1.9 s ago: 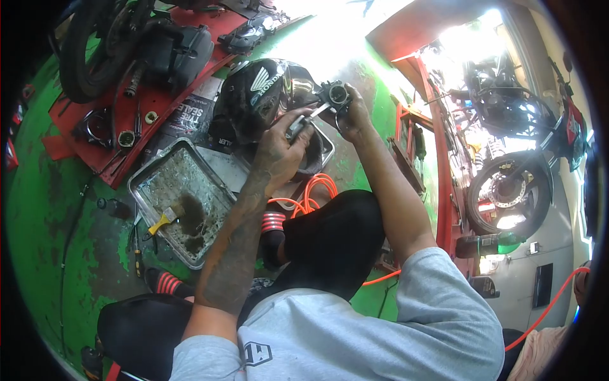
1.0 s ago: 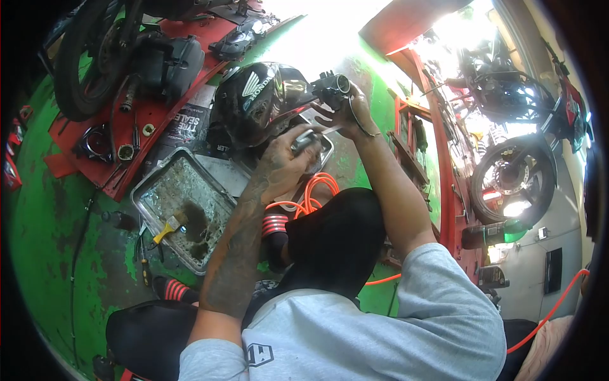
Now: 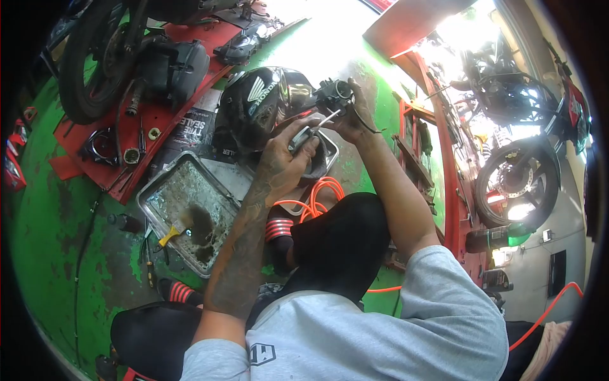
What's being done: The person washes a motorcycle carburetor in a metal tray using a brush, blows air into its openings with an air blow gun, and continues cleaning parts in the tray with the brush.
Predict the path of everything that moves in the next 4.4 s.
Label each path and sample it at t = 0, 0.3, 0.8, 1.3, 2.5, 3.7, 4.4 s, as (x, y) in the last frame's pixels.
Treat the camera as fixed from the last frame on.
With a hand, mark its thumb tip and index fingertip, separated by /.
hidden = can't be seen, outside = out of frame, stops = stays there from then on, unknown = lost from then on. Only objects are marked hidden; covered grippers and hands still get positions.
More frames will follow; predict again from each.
metal motorcycle carburetor: (334, 94) (331, 96) (325, 99) (325, 104) (321, 103) (329, 100) (329, 102)
air blow gun with orange hose: (303, 137) (298, 132) (292, 130) (286, 128) (291, 130) (294, 136) (289, 133)
left hand: (314, 136)/(314, 119) (314, 134)/(312, 117) (302, 131)/(298, 117) (298, 130)/(296, 115) (302, 131)/(298, 117) (303, 136)/(302, 126) (300, 133)/(297, 119)
right hand: (352, 79)/(329, 83) (343, 81)/(325, 86) (333, 86)/(329, 89) (329, 93)/(325, 96) (314, 104)/(327, 100) (315, 108)/(329, 96) (316, 107)/(332, 97)

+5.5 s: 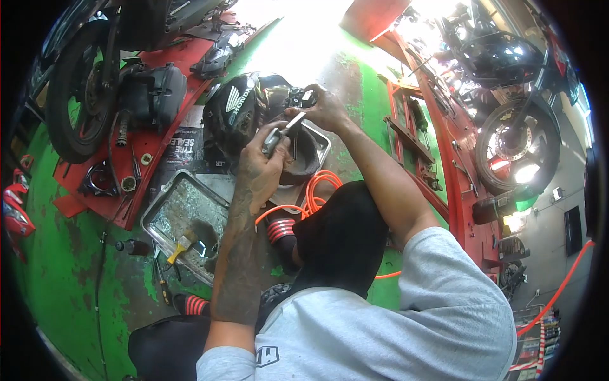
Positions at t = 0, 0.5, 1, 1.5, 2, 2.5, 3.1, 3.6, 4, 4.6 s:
metal motorcycle carburetor: (301, 99) (301, 99) (298, 104) (294, 109) (292, 109) (294, 113) (315, 92) (310, 78) stops
air blow gun with orange hose: (274, 139) (274, 138) (264, 136) (262, 133) (269, 139) (264, 135) (272, 134) (266, 133) (272, 134) (272, 134)
left hand: (288, 139)/(288, 126) (291, 140)/(291, 127) (276, 135)/(274, 123) (272, 134)/(269, 123) (279, 135)/(278, 123) (274, 135)/(274, 123) (278, 134)/(279, 121) (279, 132)/(278, 117) (285, 134)/(286, 115) (286, 132)/(281, 114)
right hand: (287, 115)/(305, 95) (290, 117)/(306, 96) (288, 123)/(297, 94) (292, 128)/(290, 96) (293, 129)/(288, 96) (292, 131)/(289, 94) (332, 76)/(312, 78) (321, 86)/(303, 75) (328, 75)/(305, 71) (331, 73)/(306, 73)

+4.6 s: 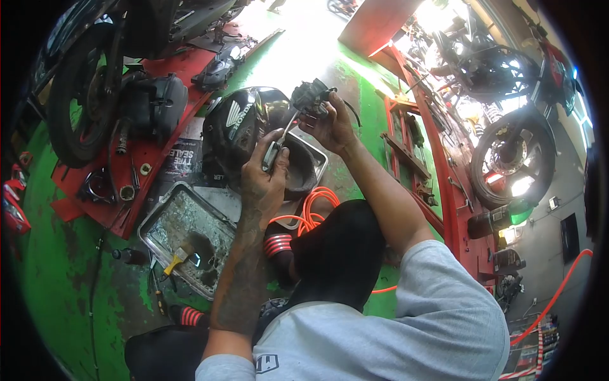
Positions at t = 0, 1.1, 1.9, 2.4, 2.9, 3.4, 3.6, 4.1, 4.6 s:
metal motorcycle carburetor: (311, 98) (317, 102) (316, 108) (314, 112) (313, 126) (310, 126) (309, 126) (309, 128) (317, 123)
left hand: (287, 151)/(282, 133) (286, 149)/(283, 128) (289, 152)/(287, 131) (288, 151)/(284, 133) (280, 158)/(281, 145) (292, 162)/(293, 147) (292, 162)/(292, 146) (291, 162)/(292, 146) (284, 156)/(285, 142)
right hand: (332, 93)/(307, 91) (351, 92)/(304, 90) (348, 92)/(299, 94) (344, 95)/(298, 97) (331, 109)/(301, 111) (329, 108)/(300, 114) (328, 109)/(300, 114) (326, 110)/(299, 116) (338, 104)/(302, 112)

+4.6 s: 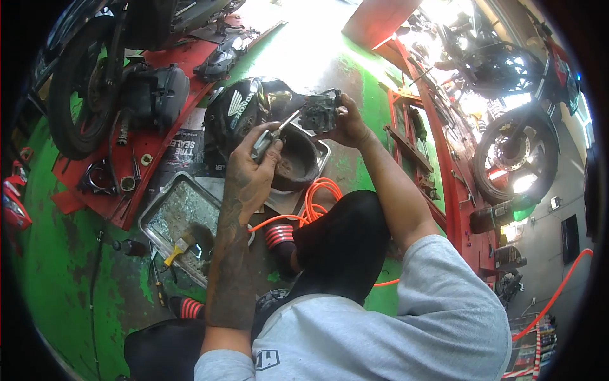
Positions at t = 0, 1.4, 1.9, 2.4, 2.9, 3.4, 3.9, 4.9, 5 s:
metal motorcycle carburetor: (320, 111) hidden (306, 109) (301, 109) (322, 85) (330, 82) (326, 91) (329, 101) (328, 102)
air blow gun with orange hose: (265, 143) (287, 152) (280, 145) (285, 146) (281, 142) (301, 158) (273, 143) (283, 145) (284, 147)
left hand: (286, 144)/(287, 130) (300, 157)/(301, 142) (291, 146)/(289, 129) (293, 143)/(290, 127) (298, 147)/(297, 131) (309, 158)/(310, 144) (286, 140)/(284, 120) (297, 143)/(295, 125) (298, 146)/(296, 127)

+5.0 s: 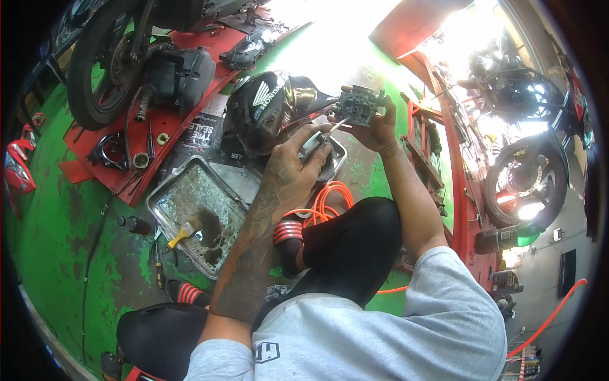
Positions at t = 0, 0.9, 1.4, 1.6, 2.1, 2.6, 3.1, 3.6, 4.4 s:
metal motorcycle carburetor: (359, 106) (357, 109) (355, 110) (357, 111) (316, 97) (167, 120) (163, 126) (156, 119) (156, 119)
air blow gun with orange hose: (313, 144) (312, 141) (308, 139) (305, 137) (285, 172) (291, 184) (273, 182) (286, 154) (287, 183)
left hand: (327, 144)/(328, 126) (324, 143)/(324, 125) (325, 143)/(326, 125) (321, 143)/(324, 127) (291, 171)/(295, 164) (298, 185)/(302, 182) (280, 181)/(282, 177) (293, 155)/(290, 151) (292, 190)/(289, 187)

